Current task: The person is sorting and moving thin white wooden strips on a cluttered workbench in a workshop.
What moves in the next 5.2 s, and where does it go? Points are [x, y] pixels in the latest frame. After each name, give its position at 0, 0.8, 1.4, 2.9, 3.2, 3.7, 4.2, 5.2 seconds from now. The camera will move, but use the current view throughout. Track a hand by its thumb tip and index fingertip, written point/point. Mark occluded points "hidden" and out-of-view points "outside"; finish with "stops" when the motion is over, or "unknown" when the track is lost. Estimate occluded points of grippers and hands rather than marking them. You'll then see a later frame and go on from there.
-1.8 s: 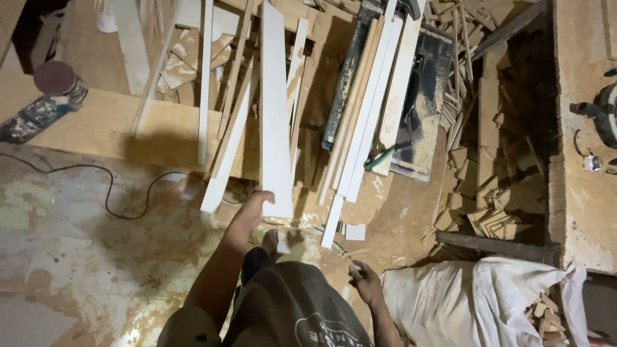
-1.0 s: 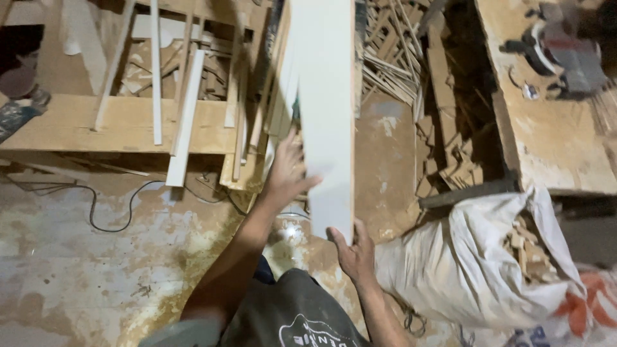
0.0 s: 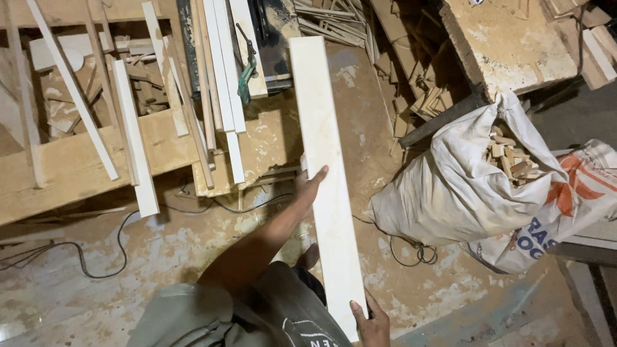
long white wooden board: [328, 185] [300, 166] [296, 148] [284, 94] [280, 84] [276, 67] [270, 47] [265, 30]
left hand: [326, 169]/[323, 171] [295, 146]/[284, 153] [288, 127]/[280, 136] [280, 113]/[277, 124] [279, 114]/[283, 128] [283, 134]/[285, 148] [283, 131]/[281, 145] [278, 122]/[275, 135]
right hand: [354, 301]/[362, 288] [340, 266]/[344, 256] [332, 243]/[337, 234] [316, 181]/[318, 172] [314, 169]/[317, 162] [311, 152]/[314, 146] [303, 130]/[307, 127] [295, 101]/[299, 98]

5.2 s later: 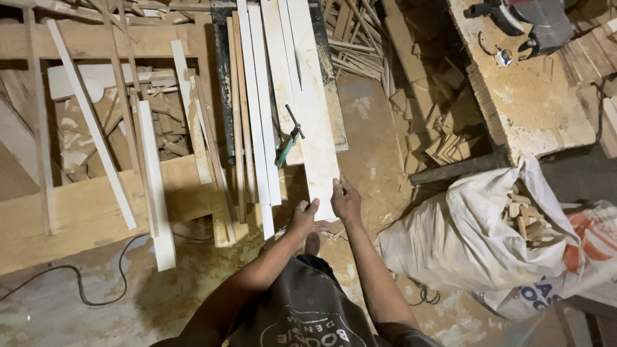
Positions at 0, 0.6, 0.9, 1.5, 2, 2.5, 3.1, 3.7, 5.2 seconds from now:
long white wooden board: [310, 104] [307, 79] [303, 68] [302, 69] [301, 65] [301, 57] [308, 62] [307, 54] [302, 33]
left hand: [317, 198]/[309, 203] [285, 160]/[286, 171] [217, 14]/[207, 17] outside outside outside [319, 185]/[309, 187] [317, 155]/[308, 166] [343, 210]/[337, 206]
right hand: [336, 179]/[338, 172] [334, 162]/[337, 157] [332, 156]/[334, 152] [326, 150]/[333, 148] [326, 144]/[334, 141] [324, 139]/[329, 135] [328, 136]/[334, 133] [327, 155]/[337, 141] [320, 117]/[328, 104]

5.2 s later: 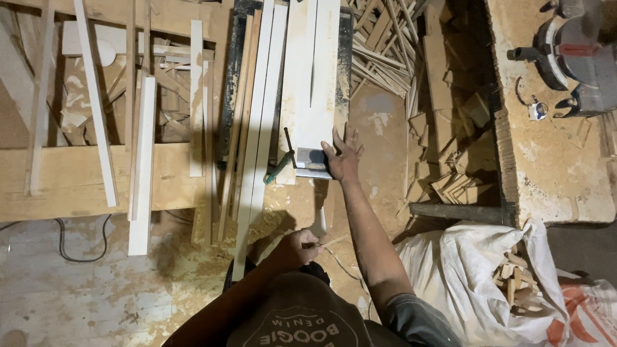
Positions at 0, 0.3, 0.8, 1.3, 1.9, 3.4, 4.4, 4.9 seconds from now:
long white wooden board: [321, 48] [319, 41] [320, 30] [327, 21] [340, 5] [362, 16] [356, 132] [331, 240]
left hand: [321, 248]/[316, 240] [321, 251]/[318, 241] [321, 257]/[315, 249] [316, 271]/[312, 250] [300, 266]/[295, 249] outside [373, 30]/[366, 19] [327, 250]/[316, 246]
right hand: [321, 142]/[333, 128] [323, 131]/[334, 118] [324, 115]/[334, 104] [324, 100]/[333, 90] [351, 91]/[355, 78] [389, 112]/[389, 94] [368, 240]/[361, 233] outside/[332, 346]

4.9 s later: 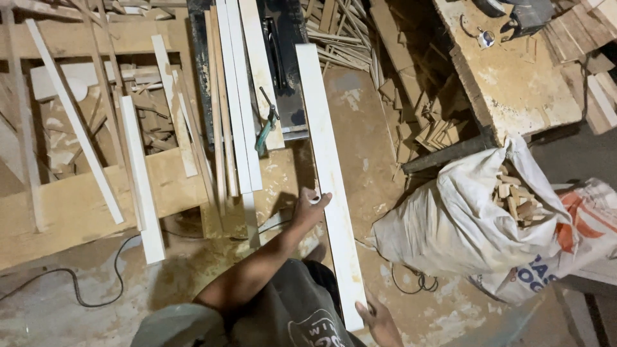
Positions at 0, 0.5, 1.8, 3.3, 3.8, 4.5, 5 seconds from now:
long white wooden board: [330, 185] [322, 231] [309, 212] [300, 167] [295, 152] [291, 124] [288, 106]
left hand: [328, 191]/[318, 194] [317, 203]/[316, 207] [302, 181]/[303, 185] [293, 158]/[286, 163] [294, 157]/[291, 163] [292, 149]/[283, 159] [292, 142]/[282, 153]

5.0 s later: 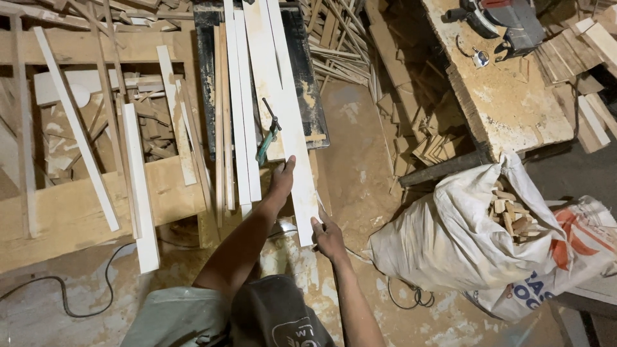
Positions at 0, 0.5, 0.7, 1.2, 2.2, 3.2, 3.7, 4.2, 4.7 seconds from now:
long white wooden board: [290, 118] [289, 105] [289, 99] [288, 89] [281, 60] [285, 58] [372, 145] [538, 269] [328, 239]
left hand: [294, 153]/[283, 163] [292, 152]/[281, 163] [293, 149]/[284, 161] [293, 148]/[287, 160] [296, 155]/[284, 165] [296, 162]/[295, 175] [354, 174]/[362, 153] [450, 267]/[449, 265] [321, 202]/[320, 212]
right hand: [316, 214]/[321, 206] [313, 200]/[318, 193] [310, 192]/[317, 186] [307, 178]/[313, 173] [301, 152]/[310, 157] [305, 146]/[303, 161] [383, 277]/[379, 287] [421, 342]/[434, 323] outside

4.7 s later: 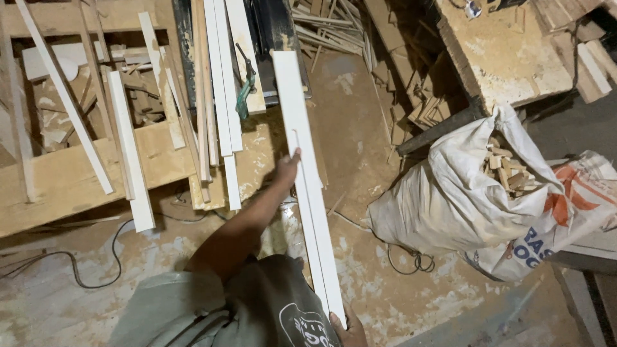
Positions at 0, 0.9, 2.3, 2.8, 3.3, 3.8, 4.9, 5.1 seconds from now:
long white wooden board: [308, 188] [291, 168] [280, 131] [275, 114] [272, 95] [299, 81] [327, 118] [319, 119]
thin white wooden strip: hidden hidden hidden hidden hidden [273, 80] outside hidden
left hand: [299, 149]/[300, 162] [276, 126]/[282, 138] [283, 154]/[276, 164] [278, 137]/[271, 148] [273, 120]/[267, 133] [282, 140]/[284, 153] outside outside
right hand: [332, 313]/[336, 301] [316, 279]/[325, 265] [301, 228]/[308, 217] [296, 209]/[304, 196] [291, 191]/[300, 179] [308, 217]/[308, 222] [311, 224]/[306, 233] [307, 224]/[304, 231]

